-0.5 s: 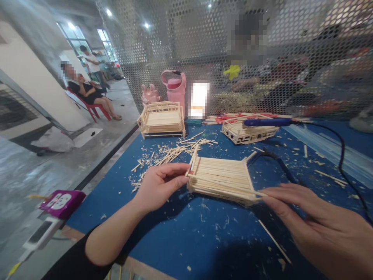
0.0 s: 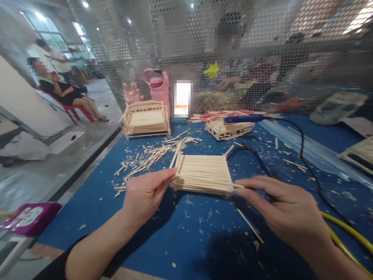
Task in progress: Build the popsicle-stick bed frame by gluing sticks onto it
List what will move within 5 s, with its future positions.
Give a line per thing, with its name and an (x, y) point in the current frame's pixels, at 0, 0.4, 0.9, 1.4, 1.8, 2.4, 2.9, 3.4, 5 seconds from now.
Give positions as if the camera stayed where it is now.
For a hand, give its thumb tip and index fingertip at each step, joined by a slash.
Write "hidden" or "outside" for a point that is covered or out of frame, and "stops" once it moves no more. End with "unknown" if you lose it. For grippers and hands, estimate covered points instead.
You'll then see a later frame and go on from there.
thin wooden stick: (208, 180) (206, 178) (207, 179) (208, 177) (207, 181) (204, 181) (206, 184) (203, 180) (210, 214)
left hand: (173, 175)/(179, 172) (175, 174)/(176, 171) (174, 173)/(176, 171) (174, 174)/(177, 171) (173, 175)/(179, 174) (162, 171)/(170, 165) (173, 179)/(177, 178) (168, 174)/(172, 173) (206, 221)/(219, 224)
right hand: (240, 184)/(234, 188) (243, 185)/(239, 188) (242, 187)/(235, 183) (244, 182)/(237, 185) (242, 189)/(237, 191) (241, 189)/(237, 190) (242, 194)/(238, 192) (243, 185)/(236, 190) (234, 109)/(235, 103)

